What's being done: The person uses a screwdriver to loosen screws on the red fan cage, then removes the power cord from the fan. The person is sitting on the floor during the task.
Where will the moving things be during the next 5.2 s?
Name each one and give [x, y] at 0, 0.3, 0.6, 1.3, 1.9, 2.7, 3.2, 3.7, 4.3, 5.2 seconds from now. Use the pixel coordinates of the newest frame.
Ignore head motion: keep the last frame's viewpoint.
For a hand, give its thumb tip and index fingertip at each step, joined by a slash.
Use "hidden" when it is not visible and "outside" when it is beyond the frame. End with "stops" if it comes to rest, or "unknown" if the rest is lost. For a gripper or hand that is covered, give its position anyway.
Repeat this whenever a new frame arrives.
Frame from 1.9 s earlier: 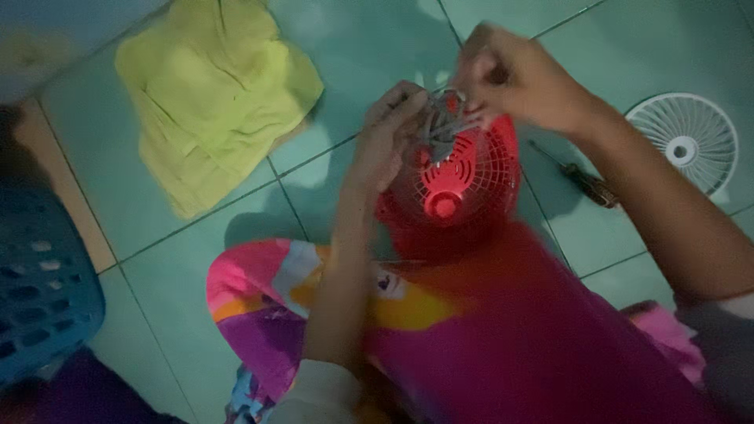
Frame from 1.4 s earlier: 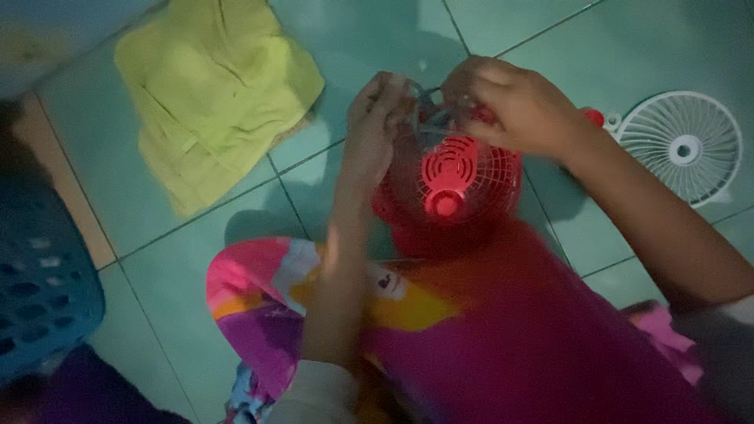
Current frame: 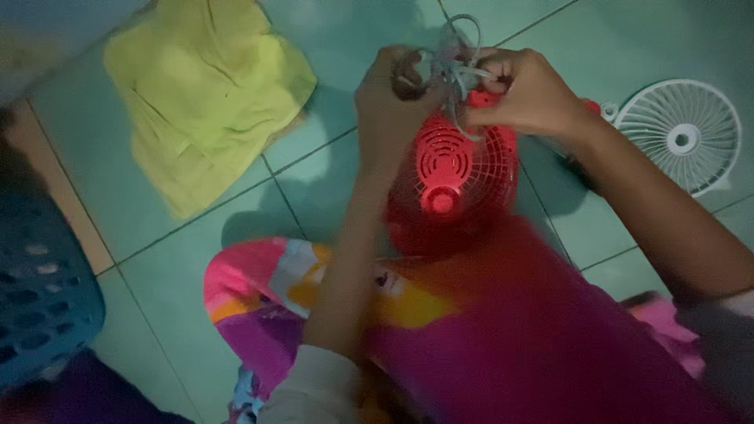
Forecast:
grey power cord with plug: [449, 73] [443, 86] [431, 91] [478, 77] [458, 81] [453, 110] [460, 114] [458, 115] [461, 114] [498, 105]
left hand: [439, 82]/[415, 61] [426, 70]/[403, 49] [391, 87]/[374, 70] [424, 80]/[438, 62] [397, 81]/[396, 63] [444, 122]/[438, 77] [418, 127]/[415, 100] [416, 116]/[414, 81] [392, 137]/[377, 109] [413, 111]/[416, 119]
right hand: [468, 116]/[515, 93] [476, 95]/[495, 109] [465, 77]/[491, 99] [513, 26]/[506, 50] [507, 39]/[518, 63] [471, 135]/[463, 99] [507, 102]/[503, 93] [490, 92]/[487, 98] [567, 36]/[564, 80] [591, 49]/[605, 74]

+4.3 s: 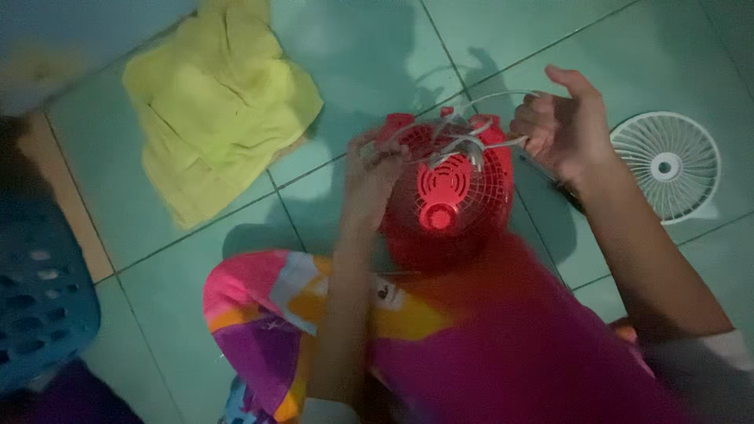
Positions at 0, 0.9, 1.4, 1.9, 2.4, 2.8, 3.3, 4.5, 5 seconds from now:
grey power cord with plug: [459, 134] [494, 127] [471, 152] [491, 129] [491, 112] [451, 110] [437, 114] [422, 115] [425, 115]
left hand: [394, 154]/[381, 127] [415, 130]/[417, 138] [405, 128]/[407, 132] [406, 131]/[400, 125] [475, 119]/[465, 100] [427, 129]/[417, 124] [418, 143]/[393, 138] [400, 129]/[402, 150] [384, 118]/[393, 134]
right hand: [556, 68]/[554, 107] [578, 80]/[591, 102] [517, 156]/[507, 168] [577, 75]/[563, 102] [531, 95]/[512, 107] [479, 125]/[475, 133] [461, 134]/[461, 134] [439, 149]/[435, 136] [449, 110]/[460, 102]

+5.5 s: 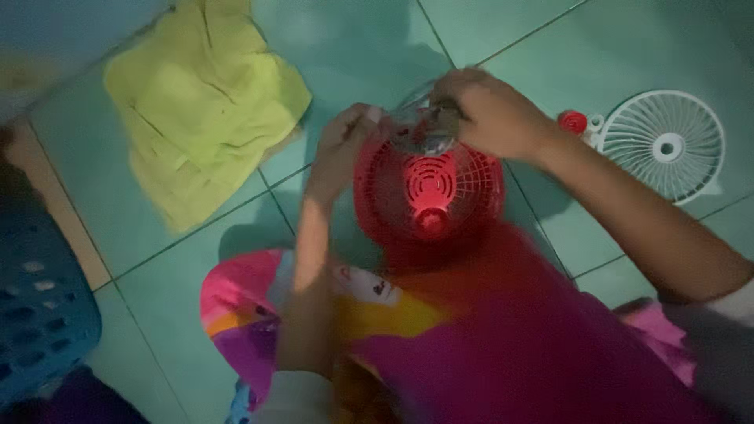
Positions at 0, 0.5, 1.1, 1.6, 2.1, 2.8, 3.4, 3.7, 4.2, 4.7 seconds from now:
grey power cord with plug: [422, 122] [426, 103] [430, 107] [430, 116] [425, 120] [442, 121] [444, 135] [464, 156] [446, 141] [429, 157]
left hand: [371, 116]/[385, 125] [380, 116]/[378, 135] [383, 137]/[376, 131] [397, 105]/[403, 96] [376, 108]/[382, 110] [395, 111]/[381, 112] [363, 114]/[390, 113] [433, 154]/[447, 136] [365, 140]/[377, 153] [418, 161]/[384, 156]
right hand: [437, 113]/[434, 101] [452, 75]/[444, 79] [458, 110]/[472, 110] [461, 100]/[466, 99] [469, 113]/[479, 100] [496, 113]/[500, 129] [515, 94]/[513, 135] [501, 157]/[503, 174] [525, 84]/[536, 119] [485, 161]/[462, 152]

